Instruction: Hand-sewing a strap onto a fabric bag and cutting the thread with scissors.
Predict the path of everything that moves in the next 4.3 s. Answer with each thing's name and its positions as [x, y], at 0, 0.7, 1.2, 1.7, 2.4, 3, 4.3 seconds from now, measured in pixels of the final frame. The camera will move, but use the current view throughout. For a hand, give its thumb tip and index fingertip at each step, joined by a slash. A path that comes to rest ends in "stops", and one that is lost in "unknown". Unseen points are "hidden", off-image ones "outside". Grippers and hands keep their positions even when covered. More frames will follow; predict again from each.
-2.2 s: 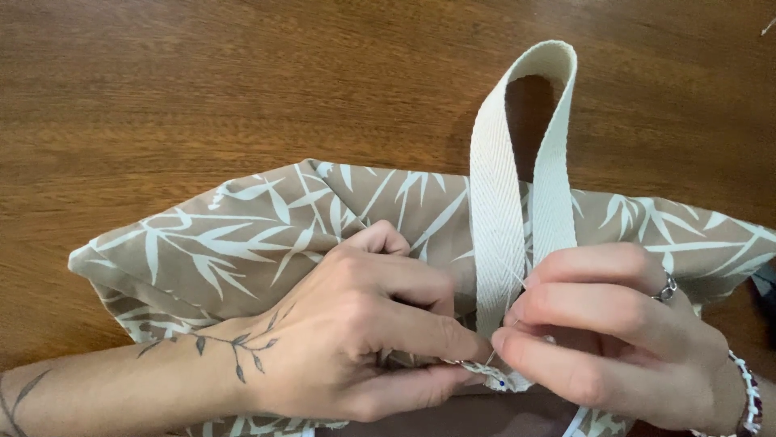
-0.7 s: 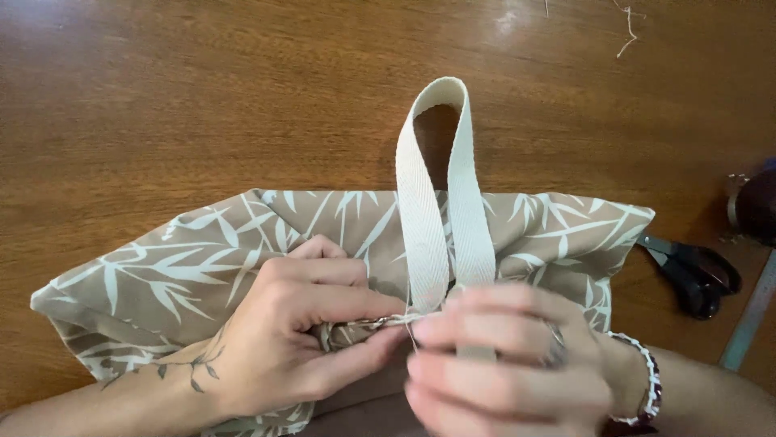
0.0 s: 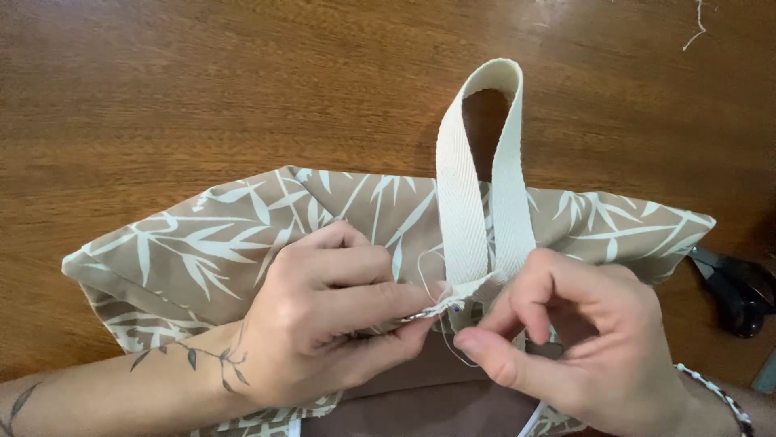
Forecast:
tan leaf-print fabric bag: [388, 285] [389, 292] [389, 298] stops
sewing needle with thread: [455, 329] [456, 330] [481, 352] [463, 355] [513, 323] [771, 291] outside
blue-headed straight pin: [456, 307] hidden hidden [449, 296] [453, 317] [454, 315] [460, 338]
left hand: [434, 318]/[439, 296] [441, 326]/[468, 294] [432, 314]/[474, 286] [433, 310]/[437, 289] [441, 317]/[442, 307] [437, 314]/[430, 308] [435, 331]/[441, 325]
right hand: [463, 341]/[548, 344] [469, 331]/[573, 321] [491, 362]/[471, 332] [482, 383]/[462, 372] [542, 326]/[526, 328] [707, 322]/[683, 308] outside

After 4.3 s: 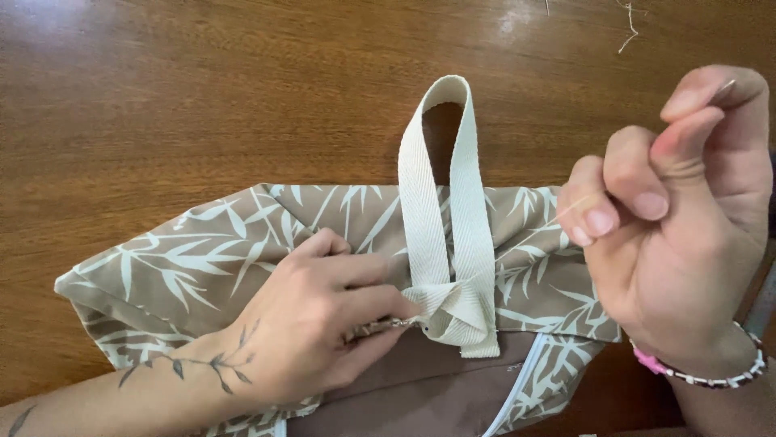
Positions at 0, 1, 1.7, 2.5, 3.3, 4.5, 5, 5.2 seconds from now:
sewing needle with thread: [723, 91] [606, 63] [615, 69] hidden [502, 349] hidden hidden [466, 402]
blue-headed straight pin: [427, 327] [428, 292] [416, 291] [417, 284] [426, 353] [418, 381] hidden hidden
left hand: [403, 321]/[408, 315] [392, 321]/[411, 312] [403, 316]/[400, 314] [404, 312]/[403, 301] [401, 365]/[383, 360] [379, 374]/[372, 366] [380, 377]/[358, 386] [395, 373]/[403, 367]
right hand: [698, 117]/[680, 124] [605, 77]/[599, 91] [602, 85]/[593, 98] [409, 322]/[419, 277] [452, 328]/[507, 380] [443, 314]/[421, 344] [424, 314]/[431, 330] [426, 320]/[430, 321]

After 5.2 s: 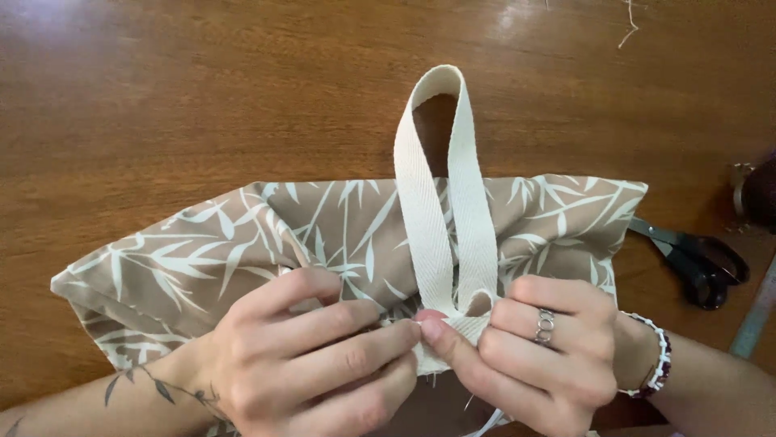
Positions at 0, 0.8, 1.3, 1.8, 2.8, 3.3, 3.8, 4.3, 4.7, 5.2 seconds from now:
cream webbing strap: [422, 218] [425, 221] [422, 215] [424, 213] [415, 208] stops
sewing needle with thread: [469, 399] [467, 377] hidden hidden [427, 322] [424, 328] [399, 343] [432, 315] [420, 317] [418, 316]
blue-headed straight pin: hidden hidden [424, 304] [433, 323] [427, 342] [428, 342] [423, 319] [418, 296] stops
left hand: [397, 371]/[405, 365] [414, 354]/[414, 334] [415, 319]/[408, 307] [416, 328]/[414, 317] [414, 342]/[413, 332] [412, 339]/[414, 331] [409, 322]/[408, 313] [406, 313]/[394, 306] [408, 311]/[402, 298] [409, 313]/[403, 301]
right hand: [428, 318]/[432, 318] [426, 320]/[433, 313] [565, 311]/[536, 333] [668, 231]/[649, 261] [454, 297]/[432, 313] [441, 304]/[431, 318] [435, 339]/[425, 335] [472, 354]/[466, 335] [428, 342]/[499, 334] [424, 335]/[510, 327]

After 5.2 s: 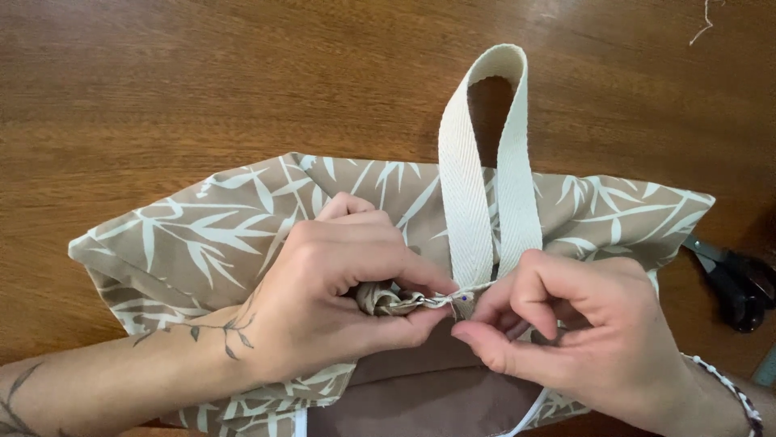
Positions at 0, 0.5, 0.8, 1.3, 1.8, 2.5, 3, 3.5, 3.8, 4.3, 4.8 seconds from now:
sewing needle with thread: [456, 314] [454, 313] [483, 301] [578, 302] [732, 302] hidden hidden [476, 312] [465, 315] [464, 318] [462, 321]
blue-headed straight pin: [464, 297] [461, 295] [459, 294] [457, 292] [455, 291] [454, 292] [462, 311] [471, 332] [466, 338] hidden hidden
left hand: [448, 312]/[445, 300] [444, 312]/[444, 288] [434, 317]/[456, 261] [440, 310]/[444, 289] [440, 308]/[439, 289] [437, 310]/[440, 293] [441, 320]/[453, 316] [451, 336]/[459, 322] stops
right hand: [459, 335]/[559, 338] [461, 330]/[562, 333] [492, 317]/[534, 277] [539, 305]/[525, 301] [687, 316]/[671, 307] [775, 206]/[768, 267] outside/[756, 224] [510, 305]/[519, 305] [495, 296]/[481, 307] [492, 288]/[470, 310] [483, 296]/[466, 315]

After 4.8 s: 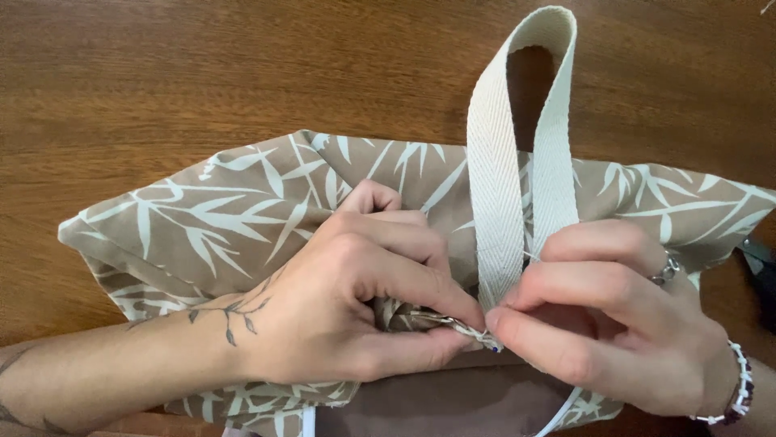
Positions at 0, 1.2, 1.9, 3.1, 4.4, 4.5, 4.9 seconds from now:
tan leaf-print fabric bag: [415, 273] [411, 276] [414, 277] [415, 292] [413, 285] [410, 285] [422, 295]
cream webbing strap: [495, 187] [490, 186] [490, 185] [501, 194] [494, 187] [496, 191] [520, 207]
sewing needle with thread: [487, 328] [490, 318] [490, 316] outside hidden hidden hidden
blue-headed straight pin: hidden [487, 294] [487, 312] [481, 292] [481, 316] [486, 322] [500, 315]
left hand: [473, 346]/[484, 333] [468, 310]/[459, 290] [467, 312]/[469, 297] [466, 305]/[459, 300] [464, 309]/[465, 303] [467, 311]/[473, 304] [491, 342]/[506, 313]
right hand: [513, 300]/[493, 320] [477, 347]/[552, 342] [483, 339]/[613, 350] outside outside outside outside

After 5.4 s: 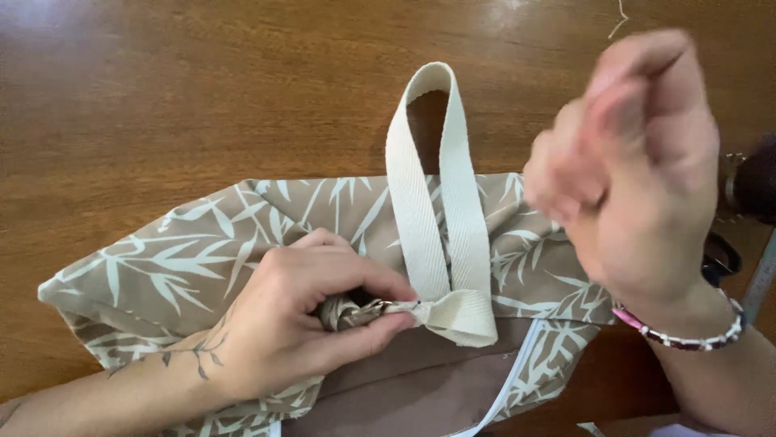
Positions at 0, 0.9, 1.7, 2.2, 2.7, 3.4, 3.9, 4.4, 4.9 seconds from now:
tan leaf-print fabric bag: [346, 295] [350, 298] [337, 284] [335, 263] [339, 266] [343, 266] [339, 267] [341, 269] [344, 272]
cream webbing strap: [412, 209] [408, 211] [397, 198] [391, 190] stops
sewing needle with thread: hidden hidden hidden [418, 304] [412, 308] [404, 311] [404, 319] [414, 312] [412, 311]
blue-headed straight pin: [438, 222] [472, 84] [477, 109] stops
left hand: [406, 324]/[410, 296] [408, 334]/[405, 283] [394, 308]/[412, 280] [393, 328]/[408, 303] [385, 328]/[410, 309] [385, 326]/[406, 312] [389, 309]/[398, 292] [384, 304]/[395, 274] [385, 308]/[400, 276]
right hand: [609, 113]/[592, 109] [489, 83]/[497, 83] [525, 196]/[492, 218] [457, 301]/[422, 293] [424, 279]/[413, 299] [427, 296]/[406, 299] [406, 349]/[411, 329] [410, 318]/[429, 309] [411, 317]/[426, 311]

